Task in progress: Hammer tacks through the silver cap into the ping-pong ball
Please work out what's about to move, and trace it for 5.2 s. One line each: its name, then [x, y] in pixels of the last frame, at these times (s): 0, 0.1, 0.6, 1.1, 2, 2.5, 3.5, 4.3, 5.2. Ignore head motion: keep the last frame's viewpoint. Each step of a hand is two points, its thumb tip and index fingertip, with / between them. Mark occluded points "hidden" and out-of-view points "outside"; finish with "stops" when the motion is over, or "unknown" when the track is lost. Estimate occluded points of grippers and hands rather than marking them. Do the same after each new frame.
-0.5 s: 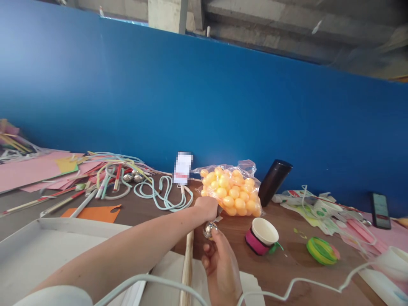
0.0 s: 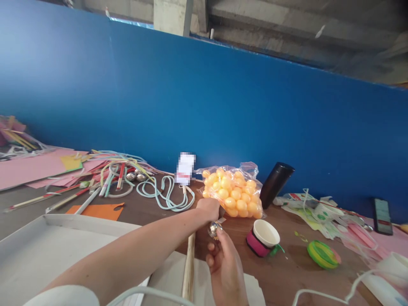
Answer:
ping-pong ball with silver cap: [215, 229] [215, 230] [215, 230] [204, 228] [203, 228] [204, 230] [202, 229] stops
left hand: [219, 216]/[217, 210] [218, 217]/[216, 211] [220, 210]/[218, 205] [198, 213]/[199, 213] [193, 222]/[195, 226] [191, 223]/[193, 224] [194, 229]/[195, 228] [194, 232]/[194, 229] [196, 230]/[195, 234]
right hand: [219, 229]/[216, 226] [219, 229]/[216, 227] [220, 229]/[218, 226] [205, 231]/[207, 223] [205, 230]/[209, 220] [207, 231]/[210, 224] [208, 230]/[206, 227] [207, 230]/[204, 228] [206, 230]/[203, 227]

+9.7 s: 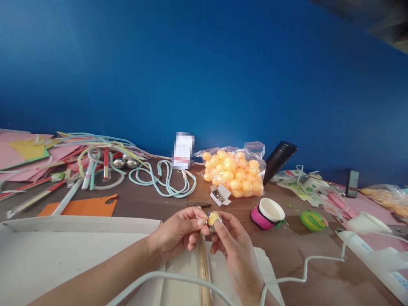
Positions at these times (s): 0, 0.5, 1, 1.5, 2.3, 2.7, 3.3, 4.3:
ping-pong ball with silver cap: [214, 219] [214, 219] [214, 220] [214, 219] [214, 221] [213, 223] [211, 219] [186, 189]
left hand: [205, 219]/[203, 220] [205, 219]/[204, 220] [206, 219]/[205, 221] [206, 220]/[205, 221] [207, 221]/[204, 216] [208, 223]/[201, 221] [200, 208]/[201, 216] [182, 191]/[185, 195]
right hand: [219, 220]/[214, 216] [218, 219]/[214, 216] [218, 220]/[214, 215] [219, 220]/[214, 215] [217, 222]/[213, 216] [217, 224]/[212, 218] [220, 218]/[211, 217] [202, 239]/[207, 219]

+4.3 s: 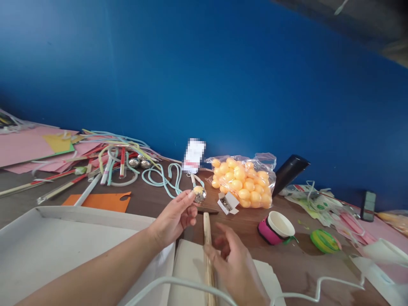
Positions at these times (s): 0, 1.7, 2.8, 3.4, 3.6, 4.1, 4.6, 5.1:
small wooden-handled hammer: [209, 259] hidden hidden [219, 230] stops
left hand: [196, 196]/[197, 200] [194, 196]/[196, 192] stops

